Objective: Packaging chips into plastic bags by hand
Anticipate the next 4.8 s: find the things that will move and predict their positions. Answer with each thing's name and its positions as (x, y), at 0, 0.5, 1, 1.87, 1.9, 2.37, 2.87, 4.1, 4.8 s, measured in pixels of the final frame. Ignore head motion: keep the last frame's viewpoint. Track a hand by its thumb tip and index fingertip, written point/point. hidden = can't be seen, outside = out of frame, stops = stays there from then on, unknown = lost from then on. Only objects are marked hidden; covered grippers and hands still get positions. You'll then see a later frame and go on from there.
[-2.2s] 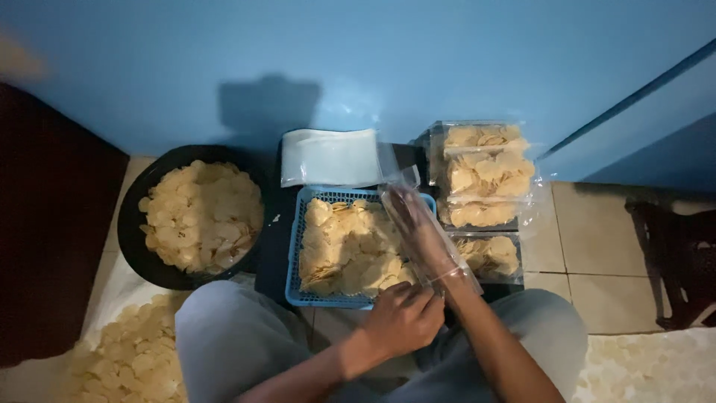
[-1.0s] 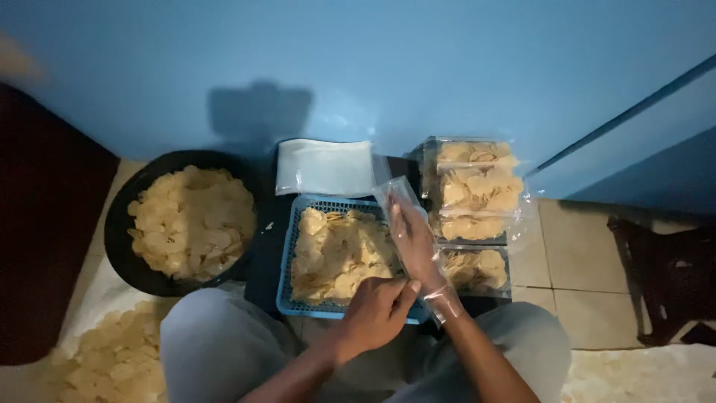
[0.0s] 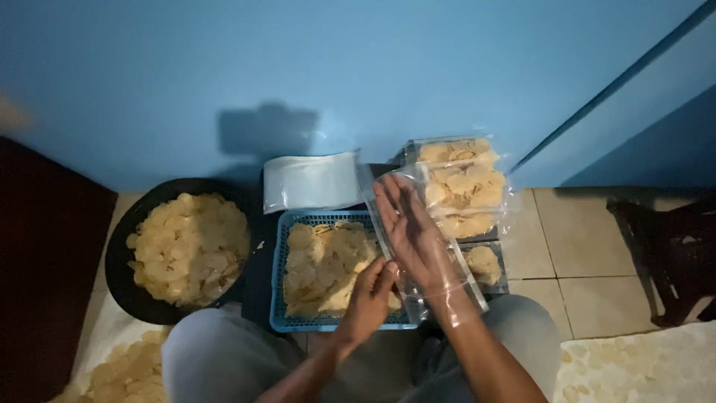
clear plastic bag: (423, 244) (417, 245) (411, 250) (403, 255) (402, 256) (410, 249) (408, 247) (369, 263) (382, 254)
left hand: (394, 265)/(400, 281) (391, 269)/(393, 287) (332, 219)/(346, 225) (320, 221)/(334, 239) (322, 220)/(335, 237) (329, 217)/(342, 236) (322, 219)/(338, 239) (317, 218)/(325, 199) (350, 237)/(356, 264)
right hand: (413, 194)/(397, 181) (397, 201)/(376, 183) (412, 209)/(375, 189) (389, 218)/(376, 191) (393, 216)/(378, 190) (410, 222)/(374, 188) (409, 206)/(369, 185) (339, 250)/(319, 224) (357, 226)/(358, 190)

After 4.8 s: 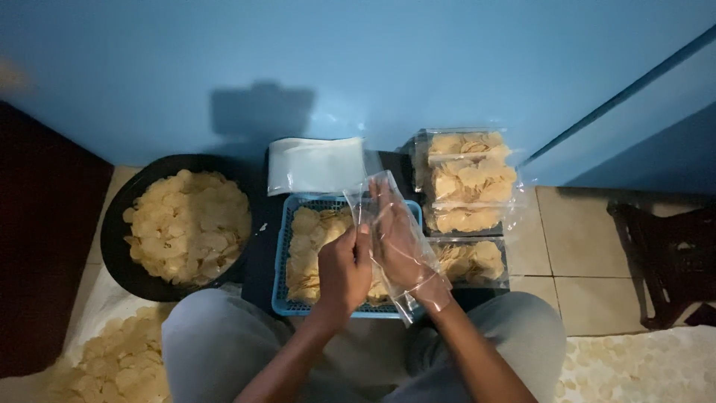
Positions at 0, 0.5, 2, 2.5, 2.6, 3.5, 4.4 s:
clear plastic bag: (394, 244) (395, 248) (336, 224) (314, 199) (320, 201) (272, 192) (282, 199)
left hand: (361, 225)/(366, 252) (325, 205)/(334, 233) (363, 240)/(362, 227) (320, 190)/(322, 207) (323, 191)/(328, 204) (265, 174)/(287, 186) (258, 177)/(301, 183)
right hand: (371, 214)/(373, 177) (356, 240)/(368, 195) (346, 244)/(335, 226) (339, 253)/(334, 249) (349, 254)/(341, 253) (338, 228)/(336, 222) (364, 210)/(361, 201)

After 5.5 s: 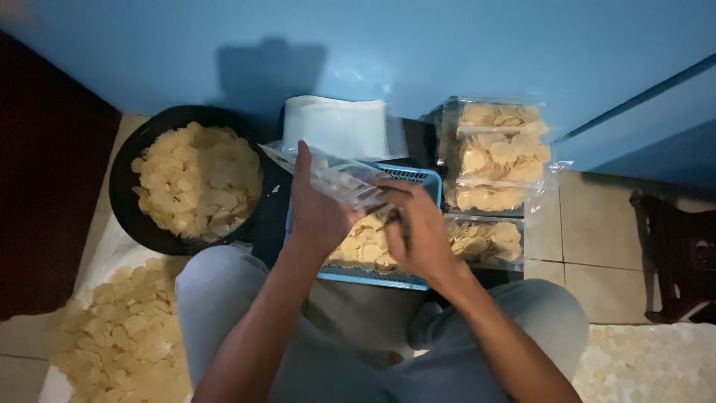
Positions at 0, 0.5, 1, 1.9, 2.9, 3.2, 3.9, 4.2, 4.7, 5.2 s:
clear plastic bag: (331, 177) (314, 166) (299, 167) (309, 168) (329, 172) (332, 174) (310, 169) (303, 168) (306, 169) (311, 170)
left hand: (299, 130)/(342, 152) (272, 139)/(313, 151) (261, 140)/(311, 152) (264, 147)/(318, 145) (288, 141)/(335, 140) (284, 143)/(342, 141) (268, 149)/(320, 154) (262, 148)/(320, 148) (258, 140)/(315, 148) (281, 142)/(334, 148)
right hand: (393, 208)/(381, 193) (367, 232)/(379, 218) (372, 216)/(379, 208) (369, 209)/(368, 201) (376, 176)/(361, 163) (395, 174)/(385, 170) (376, 235)/(375, 219) (360, 235)/(359, 216) (331, 245)/(330, 229) (331, 246)/(333, 249)

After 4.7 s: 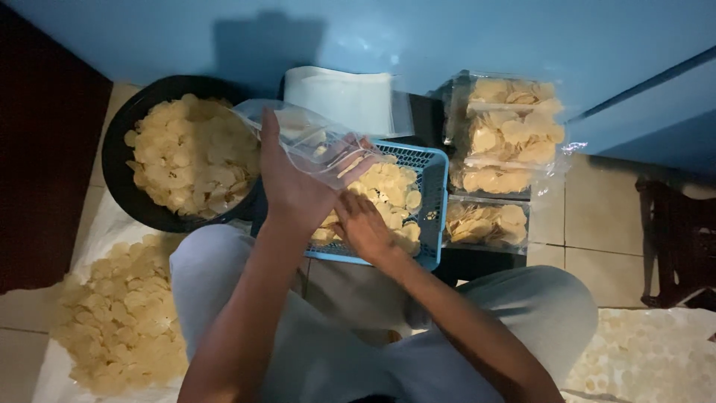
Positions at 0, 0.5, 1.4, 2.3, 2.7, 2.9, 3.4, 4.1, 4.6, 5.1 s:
clear plastic bag: (309, 143) (314, 144) (333, 157) (345, 161) (378, 161) (382, 164) (384, 163) (344, 159) (336, 167) (381, 189)
small stack of chips: hidden (347, 204) (397, 162) hidden hidden hidden hidden hidden hidden hidden
handful of chips: hidden hidden hidden hidden hidden hidden hidden hidden (392, 178) (436, 142)
left hand: (259, 109)/(318, 122) (283, 113)/(338, 122) (290, 105)/(330, 138) (307, 118)/(361, 129) (330, 123)/(379, 169) (380, 174)/(346, 141) (406, 200)/(349, 116) (378, 179)/(309, 106) (370, 199)/(310, 132) (399, 221)/(345, 139)
right hand: (332, 224)/(331, 208) (332, 225)/(335, 228) (411, 172)/(404, 161) (369, 184)/(364, 169) (436, 156)/(423, 148) (394, 180)/(394, 171) (382, 181)/(386, 172) (365, 228)/(353, 202) (401, 203)/(403, 208) (419, 141)/(433, 122)

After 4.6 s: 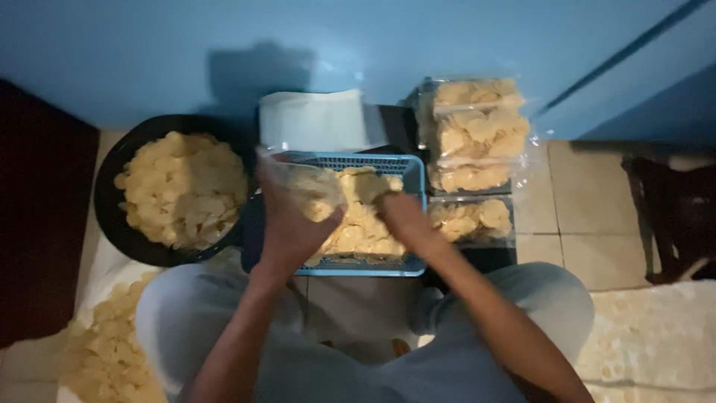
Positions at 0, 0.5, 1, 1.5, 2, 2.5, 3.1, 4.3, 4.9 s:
clear plastic bag: (307, 186) (353, 201) (357, 199) (352, 195) (352, 195) (355, 198) (351, 196) (364, 173) (285, 170)
handful of chips: (371, 188) (389, 151) (385, 149) (373, 162) (371, 172) (359, 171) hidden hidden hidden
left hand: (344, 212)/(277, 156) (376, 229)/(312, 158) (380, 230)/(328, 158) (383, 225)/(320, 160) (381, 224)/(319, 157) (380, 225)/(318, 159) (386, 222)/(317, 155) (383, 221)/(318, 145) (325, 179)/(252, 121)
right hand: (384, 212)/(387, 216) (374, 153)/(385, 133) (378, 141)/(389, 129) (364, 158)/(374, 144) (347, 171)/(354, 156) (361, 176)/(363, 169) (361, 181)/(356, 170) (417, 166)/(415, 151) (379, 194)/(359, 179)

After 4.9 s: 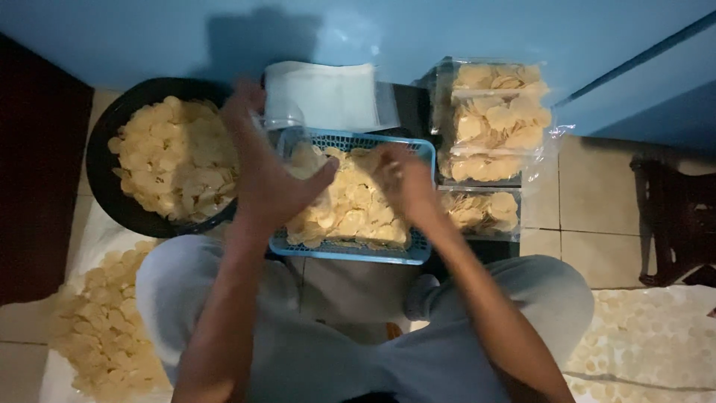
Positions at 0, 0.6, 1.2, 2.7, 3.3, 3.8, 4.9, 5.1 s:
clear plastic bag: (293, 146) (274, 138) (338, 176) (353, 174) (349, 171) (321, 166) (361, 176) (357, 173)
left hand: (335, 158)/(260, 89) (330, 153)/(229, 89) (373, 205)/(306, 129) (379, 198)/(322, 118) (377, 195)/(306, 116) (363, 180)/(281, 107) (386, 201)/(329, 121) (386, 200)/(326, 120)
right hand: (387, 178)/(368, 162) (340, 201)/(332, 181) (365, 201)/(365, 187) (382, 126)/(402, 121) (389, 143)/(381, 141) (378, 214)/(395, 191) (389, 168)/(372, 144) (390, 164)/(362, 136)

